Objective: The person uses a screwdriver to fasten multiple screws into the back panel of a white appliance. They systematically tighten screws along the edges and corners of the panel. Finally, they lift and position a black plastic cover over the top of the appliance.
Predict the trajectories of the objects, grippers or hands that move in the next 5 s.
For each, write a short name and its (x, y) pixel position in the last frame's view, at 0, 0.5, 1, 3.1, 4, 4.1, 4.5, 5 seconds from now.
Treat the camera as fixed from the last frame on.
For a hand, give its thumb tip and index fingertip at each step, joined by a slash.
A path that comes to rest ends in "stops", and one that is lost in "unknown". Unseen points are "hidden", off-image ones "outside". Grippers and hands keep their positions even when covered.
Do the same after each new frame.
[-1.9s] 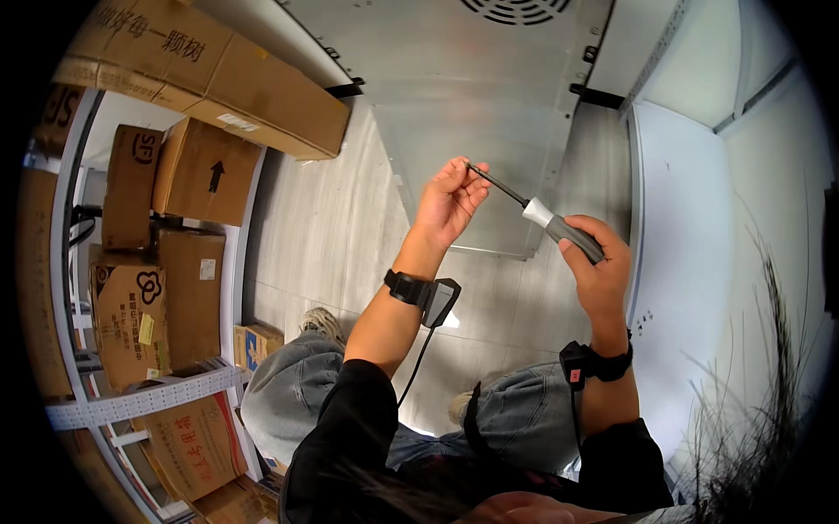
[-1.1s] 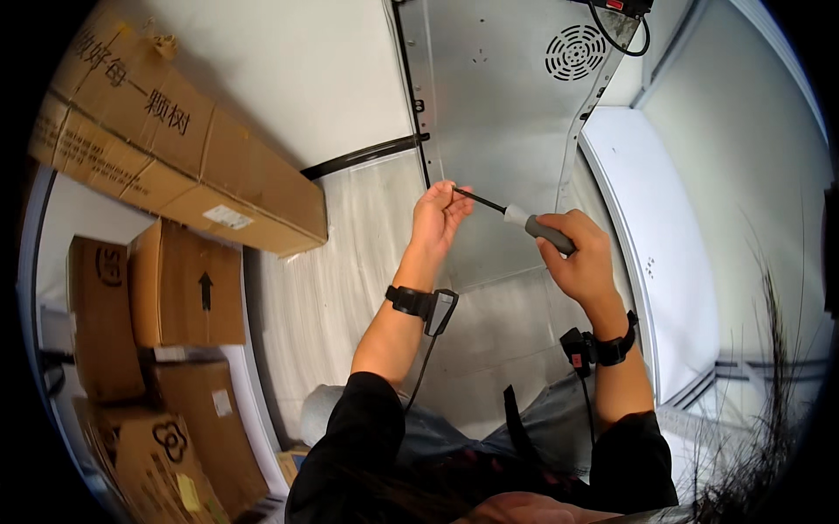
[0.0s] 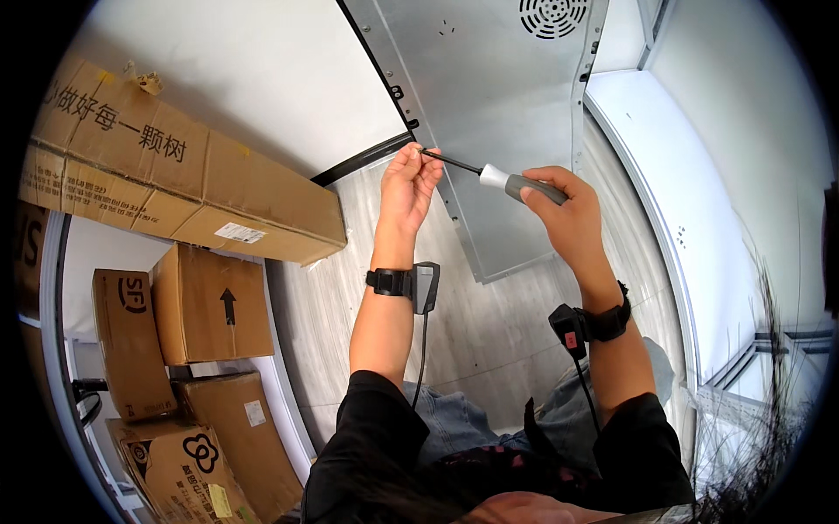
gray and white screwdriver: (498, 178) (485, 185) (451, 188) (432, 187) stops
small metal screw: (419, 149) (421, 151) (409, 127) (392, 130) stops
left hand: (413, 149)/(421, 148) (415, 152)/(425, 153) (405, 131)/(415, 128) (425, 159)/(435, 154) (423, 160)/(437, 143) (422, 159)/(434, 142) (423, 160)/(440, 144) (427, 156)/(445, 145)
right hand: (529, 190)/(529, 177) (513, 207)/(513, 187) (471, 238)/(467, 207) (431, 234)/(453, 198) stops

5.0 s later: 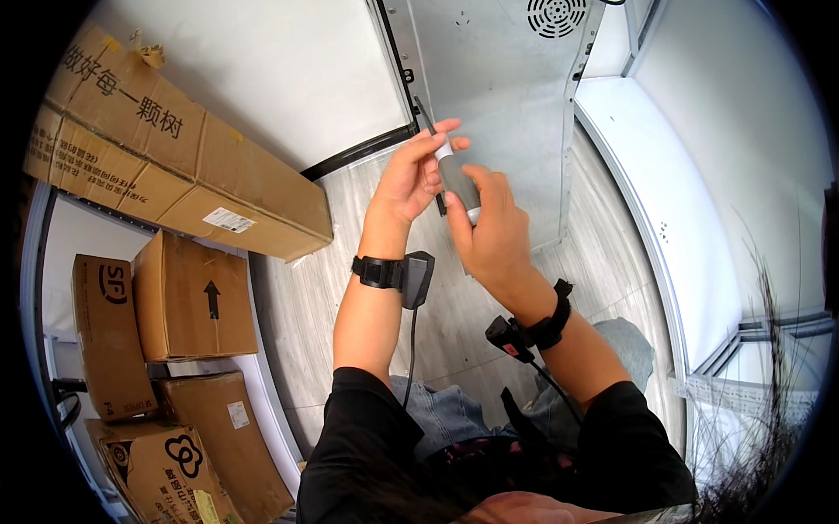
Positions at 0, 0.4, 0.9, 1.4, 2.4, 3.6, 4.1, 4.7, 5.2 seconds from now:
gray and white screwdriver: (446, 157) (442, 159) (448, 156) (452, 155) (454, 155) (599, 147) (714, 177) (707, 171) (686, 165)
left hand: (438, 130)/(453, 123) (436, 131)/(448, 139) (440, 133)/(441, 157) (441, 133)/(454, 140) (442, 129)/(452, 134) (569, 141)/(573, 152) (656, 205)/(653, 199) (653, 204)/(652, 200) (630, 165)/(632, 168)
right hand: (448, 202)/(467, 170) (437, 213)/(464, 181) (438, 199)/(475, 172) (452, 196)/(482, 174) (457, 201)/(489, 173) (610, 179)/(622, 170) (716, 193)/(720, 194) (710, 185)/(712, 185) (692, 182)/(694, 177)

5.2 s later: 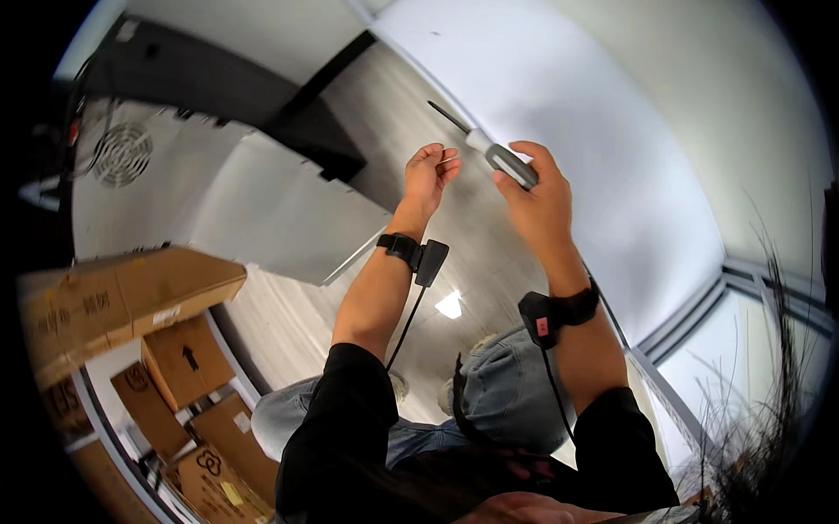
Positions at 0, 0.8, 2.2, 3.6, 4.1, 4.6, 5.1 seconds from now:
gray and white screwdriver: (484, 145) (303, 252) (269, 207) (254, 199) (254, 203) (250, 209) (257, 205)
small metal screw: (442, 157) (269, 209) (257, 146) (250, 145) (246, 148) (251, 148) (220, 170)
left hand: (437, 147)/(443, 147) (261, 209)/(268, 205) (250, 149)/(262, 146) (247, 150)/(259, 146) (246, 153)/(258, 151) (254, 151)/(263, 155) (252, 153)/(265, 159)
right hand: (499, 175)/(513, 156) (331, 273)/(328, 248) (286, 242)/(292, 215) (270, 230)/(271, 204) (266, 226)/(277, 204) (271, 239)/(268, 217) (270, 239)/(285, 214)

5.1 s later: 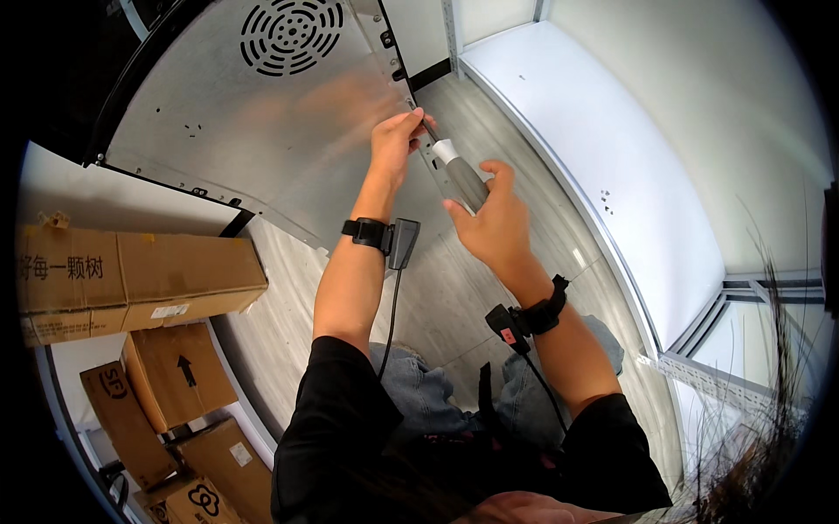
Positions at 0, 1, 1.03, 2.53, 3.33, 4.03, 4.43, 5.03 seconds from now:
right hand: (458, 195)/(485, 172) (451, 199)/(477, 195) (451, 200)/(477, 195) (461, 194)/(485, 182) (461, 188)/(490, 177) (462, 184)/(481, 199) (454, 191)/(480, 187) (462, 188)/(481, 188)

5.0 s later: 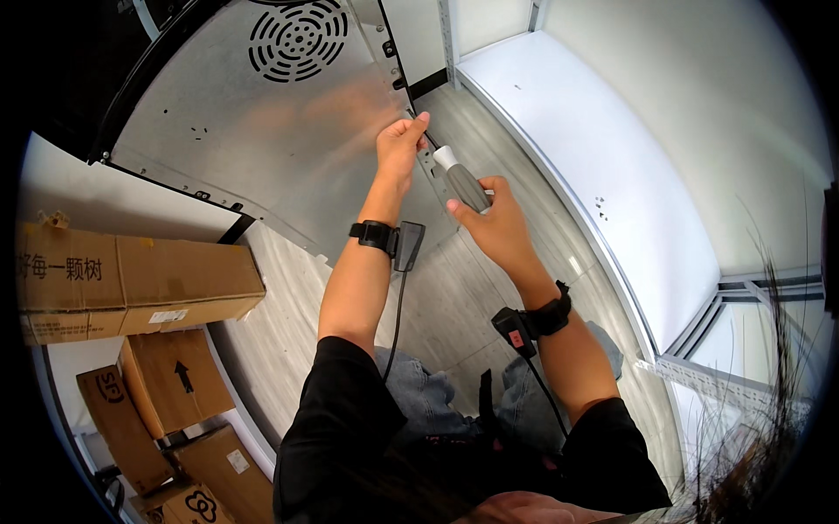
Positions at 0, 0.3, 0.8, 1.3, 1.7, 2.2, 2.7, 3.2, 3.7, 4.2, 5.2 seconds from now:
gray and white screwdriver: (447, 160) (447, 160) (489, 161) (634, 158) (664, 161) (671, 161) (662, 160) (570, 177) (511, 191) (487, 192) (483, 208)
small metal screw: hidden hidden hidden hidden hidden hidden hidden (500, 149) (437, 162) (422, 167) (435, 167)
left hand: (425, 115)/(421, 133) (418, 115)/(420, 130) (424, 120)/(433, 131) (566, 170)/(562, 173) (584, 189)/(584, 181) (593, 187)/(593, 184) (585, 181)/(584, 180) (492, 148)/(498, 152) (429, 161)/(437, 163) (414, 164)/(422, 166) (432, 165)/(440, 170)
right hand: (458, 194)/(476, 194) (467, 186)/(470, 200) (518, 180)/(512, 198) (648, 178)/(640, 177) (676, 180)/(668, 181) (681, 182)/(672, 181) (672, 181)/(665, 180) (590, 194)/(589, 183) (539, 208)/(538, 191) (517, 208)/(514, 192) (498, 233)/(503, 216)

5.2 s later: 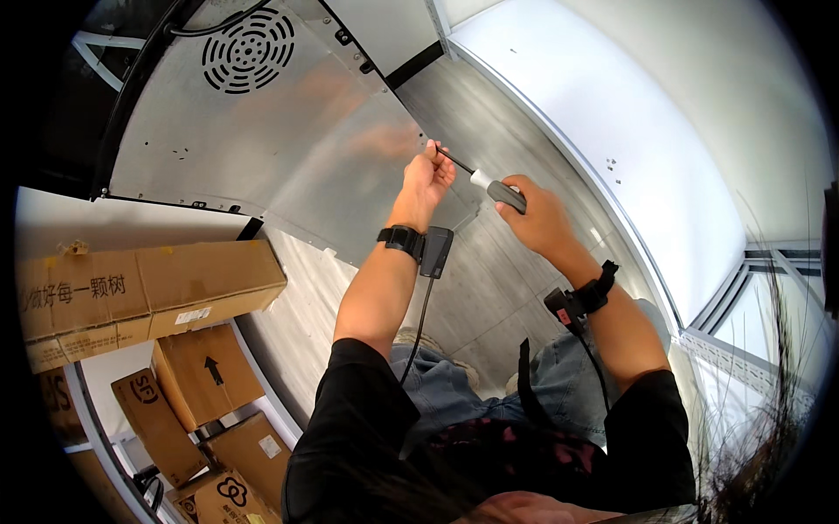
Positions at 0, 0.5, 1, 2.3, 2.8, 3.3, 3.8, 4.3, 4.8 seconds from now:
gray and white screwdriver: (484, 181) (472, 175) (448, 168) (444, 163) (445, 160) (444, 159) (445, 158) (449, 156) (441, 158)
small metal screw: (434, 143) (423, 142) (409, 124) stops
left hand: (430, 141)/(439, 145) (418, 139)/(427, 142) (406, 120)/(416, 126) (410, 117)/(415, 119) (409, 115)/(415, 118) (409, 119)/(415, 118) (408, 122)/(411, 123) stops
right hand: (502, 206)/(506, 187) (490, 193)/(494, 181) (461, 189)/(467, 178) (454, 187)/(461, 176) (455, 184)/(463, 171) (454, 179)/(465, 166) (465, 173)/(471, 172) (470, 174)/(480, 173) (460, 181)/(463, 188)

